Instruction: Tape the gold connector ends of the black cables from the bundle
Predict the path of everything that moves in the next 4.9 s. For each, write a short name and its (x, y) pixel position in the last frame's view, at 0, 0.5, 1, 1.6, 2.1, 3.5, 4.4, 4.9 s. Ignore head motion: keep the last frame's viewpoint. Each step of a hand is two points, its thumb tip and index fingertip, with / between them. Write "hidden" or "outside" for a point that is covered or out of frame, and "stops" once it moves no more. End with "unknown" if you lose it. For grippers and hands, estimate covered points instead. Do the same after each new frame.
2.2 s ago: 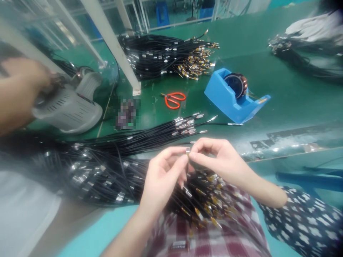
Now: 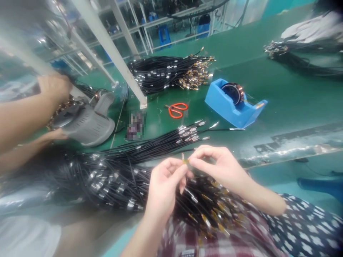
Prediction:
black cable with metal connector: (184, 160) (185, 159) (180, 187) (204, 200) hidden hidden hidden hidden
black cable with metal connector: hidden hidden hidden (201, 139) (203, 139) (185, 162) (191, 165) (188, 164)
piece of amber tape: (186, 162) (185, 162) (180, 187) (201, 200) hidden hidden hidden hidden
left hand: (190, 164)/(186, 168) (190, 163)/(190, 170) (185, 187)/(183, 195) (208, 231)/(208, 197) (194, 186)/(201, 193) (185, 167)/(189, 173) (186, 171)/(190, 170) unknown
right hand: (190, 160)/(192, 168) (186, 159)/(190, 167) (177, 188)/(176, 185) (204, 135)/(205, 138) (207, 141)/(206, 142) (261, 96)/(258, 101) (259, 106)/(259, 113) (261, 104)/(260, 113)

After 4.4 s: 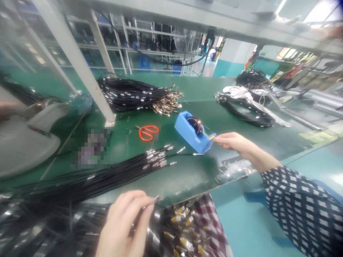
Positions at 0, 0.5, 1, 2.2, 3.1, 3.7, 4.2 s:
black cable with metal connector: (156, 199) (153, 198) (149, 197) (137, 204) (123, 191) (139, 189) (138, 190)
piece of amber tape: (212, 138) (213, 138) (212, 136) (149, 203) (139, 193) (145, 191) (138, 192)
right hand: (212, 139)/(213, 144) (214, 138)/(214, 143) (216, 140)/(215, 142) (151, 193)/(152, 208) (139, 192)/(139, 191) (141, 194)/(147, 196) (136, 193)/(143, 196)

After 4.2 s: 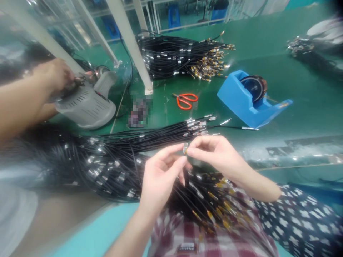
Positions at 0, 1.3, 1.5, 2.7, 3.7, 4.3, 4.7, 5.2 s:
black cable with metal connector: (185, 149) (181, 149) (179, 148) (178, 152) hidden hidden hidden hidden
black cable with metal connector: hidden hidden hidden hidden (220, 154) (219, 155) (207, 153) (208, 156)
piece of amber tape: (185, 151) (181, 151) (179, 150) (177, 155) hidden hidden hidden hidden
left hand: (188, 157)/(186, 146) (186, 155)/(182, 160) (185, 154)/(182, 160) (185, 163)/(186, 169) (221, 161)/(224, 162) (215, 164)/(215, 163) (212, 161)/(207, 162) (214, 164)/(208, 166)
right hand: (185, 151)/(191, 156) (183, 151)/(183, 154) (180, 149)/(181, 154) (190, 137)/(186, 140) (225, 148)/(229, 156) (221, 147)/(222, 156) (297, 93)/(289, 100) (281, 96)/(276, 102)

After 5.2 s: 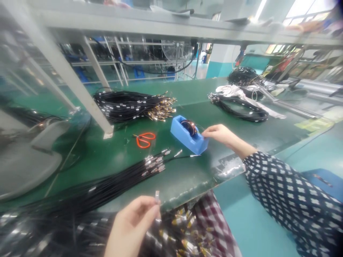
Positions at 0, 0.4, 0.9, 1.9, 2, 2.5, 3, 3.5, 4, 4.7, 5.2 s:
black cable with metal connector: (158, 196) (159, 196) (159, 197) (155, 197) (148, 196) (153, 194) (156, 195) (155, 195) (153, 195) (149, 196) (148, 208)
piece of amber tape: hidden (206, 138) (207, 137) (165, 199) (162, 200) (163, 191) (156, 197) (156, 198) (154, 197) (150, 198) (148, 210)
left hand: (161, 204)/(159, 207) (160, 205)/(159, 207) (161, 205)/(160, 206) (164, 200)/(162, 206) (161, 198)/(159, 205) (158, 198)/(157, 190) (158, 202)/(157, 191) (158, 200)/(158, 192) (159, 204)/(154, 204) (155, 202)/(152, 207) (152, 211)/(151, 223)
right hand: (203, 134)/(203, 138) (206, 139)/(209, 143) (207, 139)/(209, 143) (167, 192)/(166, 202) (167, 184)/(163, 192) (160, 194)/(165, 199) (156, 199)/(160, 202) (155, 198)/(160, 203) (154, 198)/(158, 203) (152, 196)/(155, 201) (145, 215)/(145, 207)

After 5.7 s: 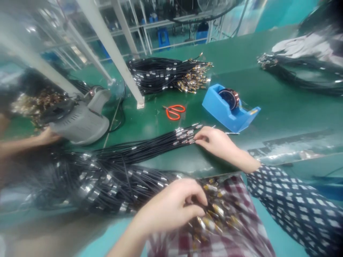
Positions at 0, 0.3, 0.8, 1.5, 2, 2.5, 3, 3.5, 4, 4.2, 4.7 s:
black cable with metal connector: hidden (192, 141) (195, 145) (188, 154) (176, 159) (175, 156) (175, 155) (177, 155) (180, 159) (181, 159) (176, 157)
black cable with metal connector: hidden hidden (194, 143) (184, 153) (169, 160) (164, 161) (166, 159) (168, 159) (175, 160) (176, 160) (171, 158)
piece of amber tape: hidden hidden hidden hidden hidden hidden (254, 110) (254, 110) (194, 169) (193, 172) (186, 170)
left hand: (202, 214)/(209, 211) (190, 172)/(195, 171) (189, 152)/(190, 143) (191, 161)/(196, 173) (180, 163)/(173, 171) (183, 163)/(173, 169) (181, 164)/(175, 164) (187, 165)/(178, 168) (191, 170)/(189, 168) (191, 170)/(188, 175) (187, 164)/(183, 170)
right hand: (196, 142)/(194, 143) (198, 141)/(198, 144) (198, 144)/(202, 145) (221, 142)/(221, 145) (259, 100)/(256, 104) (250, 106)/(249, 111) (251, 111)/(260, 117) (251, 118)/(257, 122) (195, 167)/(197, 177) (191, 169)/(194, 180) (186, 169)/(186, 173)

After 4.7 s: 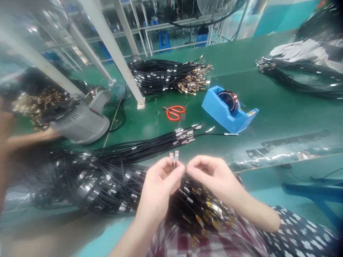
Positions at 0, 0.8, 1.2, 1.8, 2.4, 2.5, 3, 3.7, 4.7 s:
black cable with metal connector: (176, 156) (184, 166) (179, 162) (181, 163) (182, 164) (181, 164) (176, 163) (179, 164) (192, 180)
black cable with metal connector: (171, 157) (147, 155) (152, 172) (152, 173) (154, 174) (154, 173) (156, 174) (156, 173) (167, 168)
piece of amber tape: (186, 169) (188, 147) (188, 152) (182, 166) (183, 167) (182, 167) (179, 168) (179, 169) (192, 181)
left hand: (187, 163)/(183, 169) (166, 159)/(169, 160) (184, 168)/(182, 163) (185, 170)/(182, 160) (183, 166)/(183, 164) (181, 164)/(183, 164) (185, 171)/(176, 175) (183, 168)/(181, 175) (194, 179)/(190, 181)
right hand: (186, 168)/(187, 172) (182, 163)/(188, 149) (186, 160)/(188, 156) (183, 166)/(187, 173) (183, 170)/(185, 175) (183, 170)/(185, 174) (188, 155)/(181, 160) (178, 164)/(182, 170) (198, 171)/(189, 174)

